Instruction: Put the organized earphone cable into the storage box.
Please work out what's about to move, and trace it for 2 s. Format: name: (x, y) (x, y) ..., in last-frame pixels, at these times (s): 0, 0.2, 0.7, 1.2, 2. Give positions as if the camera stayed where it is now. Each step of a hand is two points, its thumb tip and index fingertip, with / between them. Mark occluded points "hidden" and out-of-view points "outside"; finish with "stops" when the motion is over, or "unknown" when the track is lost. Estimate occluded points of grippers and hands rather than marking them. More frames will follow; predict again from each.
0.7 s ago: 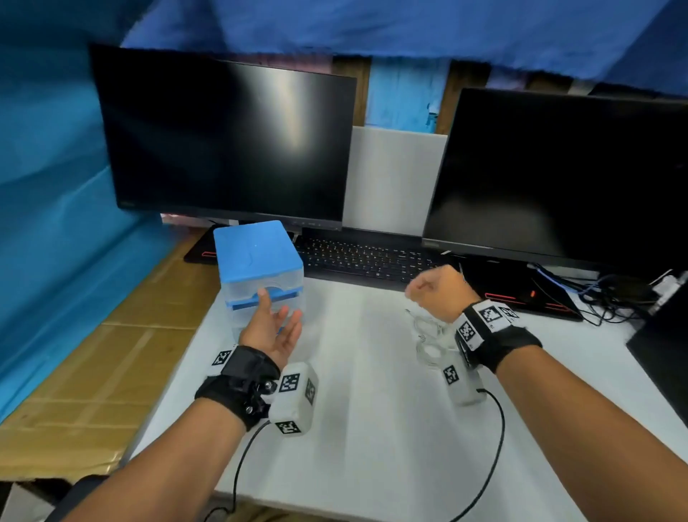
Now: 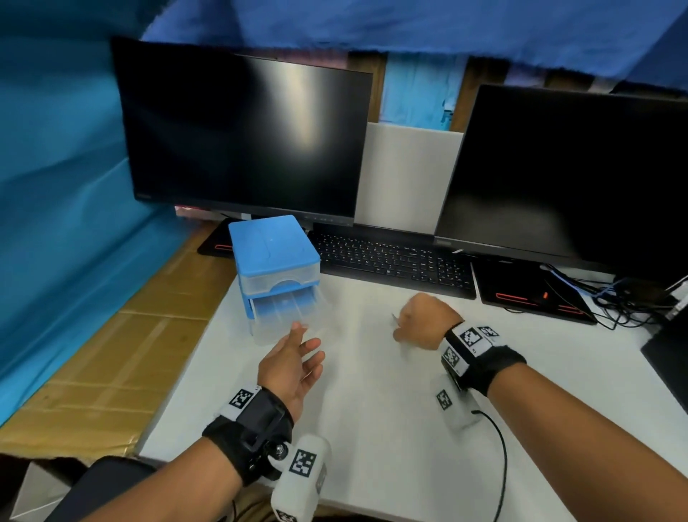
coiled white earphone cable: (355, 297) (330, 281) (286, 311) hidden hidden
coiled white earphone cable: hidden hidden hidden (438, 324) (322, 312)
clear plastic drawer: hidden hidden hidden (284, 316) (297, 339)
left hand: (297, 320)/(309, 324) (295, 323)/(308, 327) (299, 322)/(309, 331) (284, 301)/(295, 311) (309, 343)/(317, 350)
right hand: (399, 333)/(411, 338) (337, 293)/(355, 297) (312, 262)/(332, 277) (435, 315)/(443, 319) (335, 316)/(346, 325)

